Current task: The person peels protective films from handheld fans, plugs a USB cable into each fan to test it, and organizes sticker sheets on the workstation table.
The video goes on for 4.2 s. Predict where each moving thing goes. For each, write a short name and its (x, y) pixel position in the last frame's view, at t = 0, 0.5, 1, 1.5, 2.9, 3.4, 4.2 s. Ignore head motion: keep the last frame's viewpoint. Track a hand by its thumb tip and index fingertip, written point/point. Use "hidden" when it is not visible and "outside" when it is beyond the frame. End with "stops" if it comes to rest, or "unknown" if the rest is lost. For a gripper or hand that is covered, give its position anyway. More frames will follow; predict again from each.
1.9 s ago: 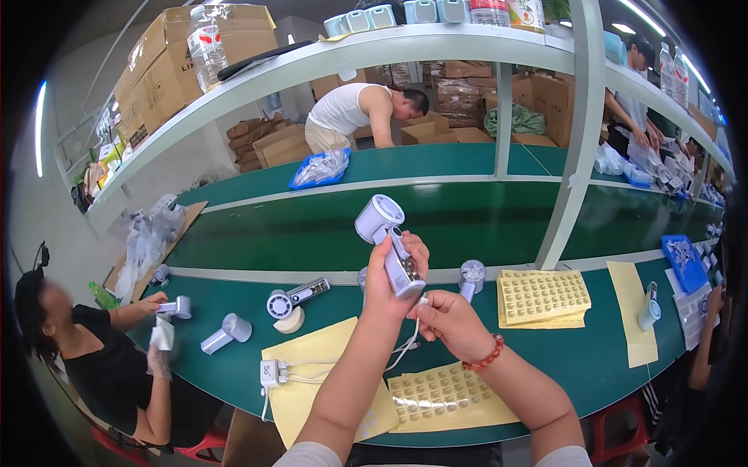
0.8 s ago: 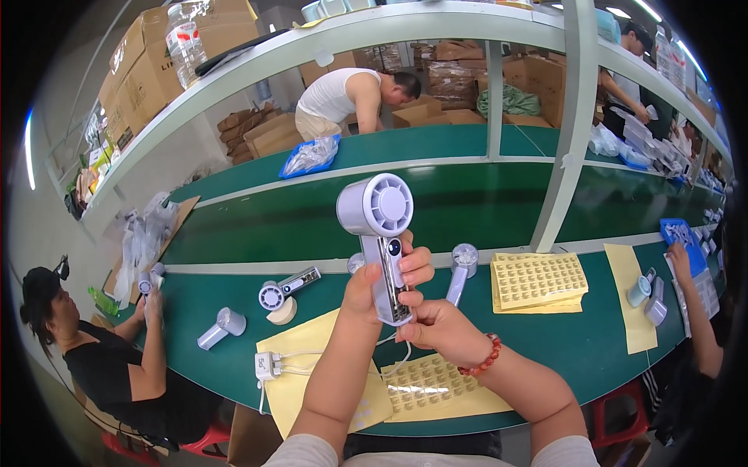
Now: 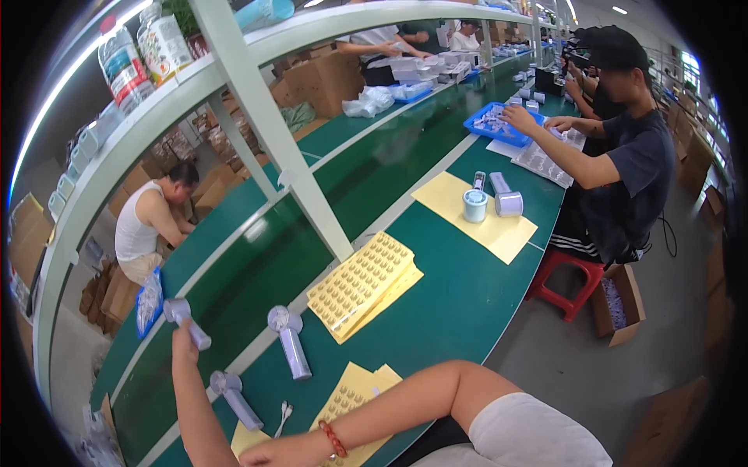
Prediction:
lavender handheld fan: (186, 322) (204, 344) (190, 353) stops
lavender handheld fan: (235, 398) (235, 398) (221, 397) (214, 413) (190, 325) (207, 324) hidden
lavender handheld fan: (290, 341) (290, 341) (290, 341) (290, 341) (290, 341) (290, 341) (229, 346)
left hand: (188, 316)/(191, 317) (195, 346)/(196, 359) (224, 397)/(228, 392) (194, 412)/(206, 400) (197, 320)/(199, 319) (222, 323)/(210, 323) (213, 343)/(232, 335)
right hand: outside outside outside (264, 440)/(265, 452) outside outside (250, 457)/(250, 459)

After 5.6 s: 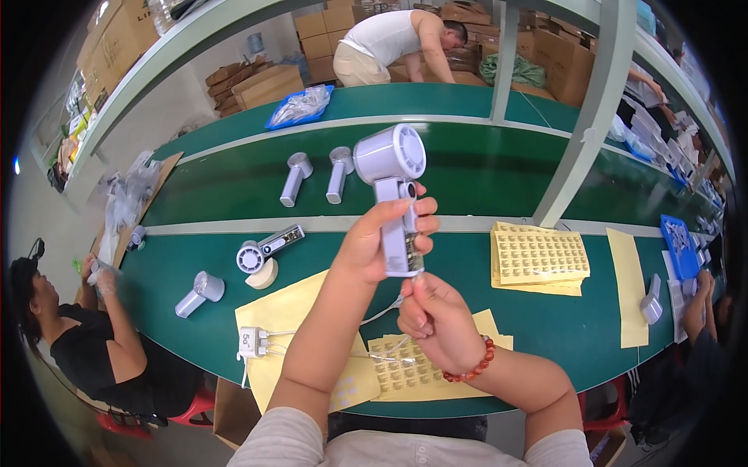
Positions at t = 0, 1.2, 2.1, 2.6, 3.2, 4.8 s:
lavender handheld fan: (395, 196) (345, 158) (315, 176) stops
white USB cable: (392, 344) (365, 303) (368, 304) (385, 312) (388, 314) (388, 319)
left hand: (398, 202)/(417, 189) (367, 163)/(362, 157) (434, 238)/(439, 232) (477, 417)/(481, 415) (482, 416)/(483, 413) (481, 419)/(487, 418)
right hand: (425, 275)/(411, 292) (363, 262)/(361, 278) (364, 263)/(364, 279) (374, 262)/(371, 279) stops

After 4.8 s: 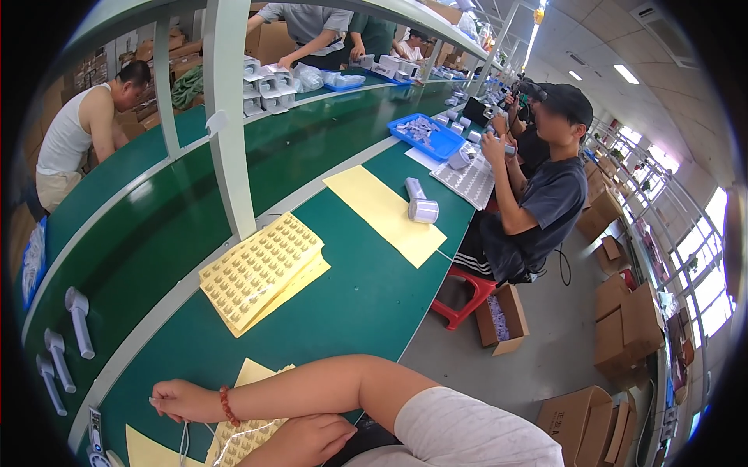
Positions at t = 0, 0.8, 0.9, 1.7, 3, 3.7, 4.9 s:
lavender handheld fan: (420, 202) (420, 202) (420, 202) (420, 202) (418, 198) (174, 289) (141, 348)
white USB cable: (206, 427) (210, 428) (209, 428) (211, 423) (198, 404) stops
left hand: (351, 438)/(356, 433) (350, 436)/(348, 433) (349, 436)/(348, 433) (351, 436)/(351, 433) (339, 414)/(345, 409) (138, 380)/(122, 355) (192, 363)/(183, 339)
right hand: (152, 400)/(164, 411) (153, 403)/(165, 412) (153, 402)/(165, 412) (158, 401)/(170, 410) (419, 226)/(421, 192) (237, 325)/(209, 320) (226, 394)/(193, 360)

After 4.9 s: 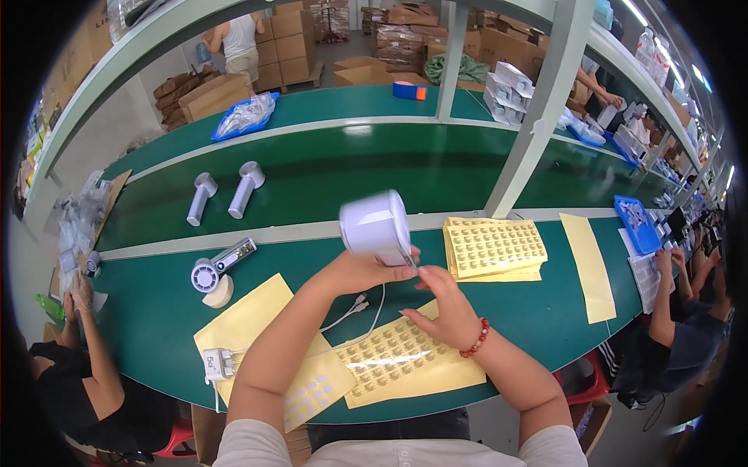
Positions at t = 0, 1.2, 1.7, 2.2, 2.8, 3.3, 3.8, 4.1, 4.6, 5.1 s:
lavender handheld fan: (380, 231) (415, 256) (433, 292) (439, 298) (429, 295) (434, 297) (439, 297) (440, 297) (440, 297) (433, 292)
left hand: (409, 271)/(410, 251) (407, 277)/(443, 254) (441, 299)/(458, 293) (441, 300)/(454, 301) (437, 297)/(448, 300) (442, 293)/(451, 294) (448, 295)/(455, 295) (448, 291)/(456, 292) (448, 291)/(456, 293) (438, 281)/(452, 288)
right hand: (409, 311)/(420, 268) (448, 287)/(445, 268) (456, 336)/(461, 325) (448, 338)/(453, 331) (448, 338)/(453, 334) (446, 343)/(451, 341) (436, 344)/(441, 339) (439, 342)/(442, 337) (438, 340)/(441, 335) (469, 332)/(474, 329)

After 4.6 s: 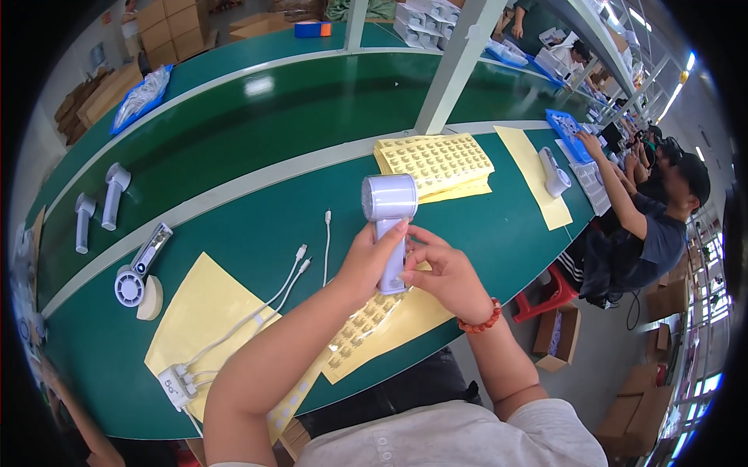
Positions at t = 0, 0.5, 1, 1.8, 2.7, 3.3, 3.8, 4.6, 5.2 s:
lavender handheld fan: (390, 230) (381, 226) (357, 225) (257, 168) (244, 182) (238, 176) (261, 175) (252, 174) (276, 174)
white USB cable: (326, 246) (326, 246) (326, 246) (326, 246) (322, 266) (328, 265) (334, 273) (339, 300) (327, 278)
left hand: (399, 221)/(406, 222) (385, 211)/(401, 217) (364, 209)/(388, 213) (252, 143)/(280, 137) (244, 155)/(265, 152) (240, 152)/(257, 145) (256, 153)/(277, 145) (259, 193)/(287, 163) (305, 186)/(330, 155)
right hand: (404, 278)/(406, 272) (435, 261)/(440, 257) (402, 282)/(407, 277) (329, 225)/(339, 203) (315, 225)/(314, 202) (304, 218)/(293, 232) (313, 238)/(316, 245) (302, 259)/(306, 265) (301, 255)/(299, 258)

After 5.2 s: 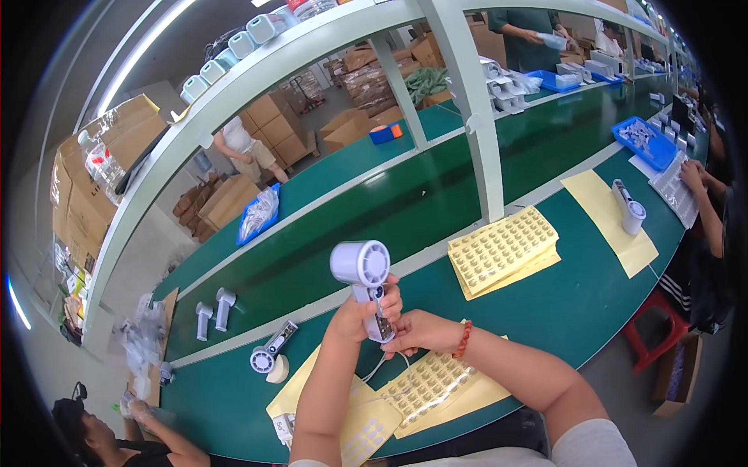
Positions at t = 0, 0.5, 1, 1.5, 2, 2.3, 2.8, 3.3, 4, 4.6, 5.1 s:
lavender handheld fan: (367, 288) (395, 269) (323, 242) (316, 244) (311, 256) stops
lavender handheld fan: (628, 208) (628, 208) (628, 208) (628, 208) (628, 208) (615, 206) (615, 206) (592, 251) (433, 403) (443, 314) (438, 327)
lavender handheld fan: hidden hidden (633, 197) (633, 197) (633, 197) (626, 199) (630, 196) (600, 211) (395, 371) (389, 346) (405, 350)
white USB cable: (404, 362) (403, 354) (400, 363) (388, 364) (400, 344) stops
left hand: (371, 306)/(394, 276) (408, 276)/(392, 258) (336, 241)/(330, 243) (324, 252)/(312, 246) (358, 265)/(354, 249) (362, 267)/(361, 252) (368, 337)/(369, 325) (391, 345)/(398, 338) (381, 389)/(412, 374) (401, 352)/(418, 343) (415, 360)/(429, 351)
right hand: (385, 346)/(387, 348) (386, 330)/(394, 334) (385, 337)/(393, 338) (386, 329)/(383, 307) (565, 188)/(582, 167) (607, 218)/(624, 201) (614, 222)/(628, 209) (607, 284)/(613, 252) (470, 378)/(454, 382) (467, 300)/(443, 290) (456, 327)/(437, 302)

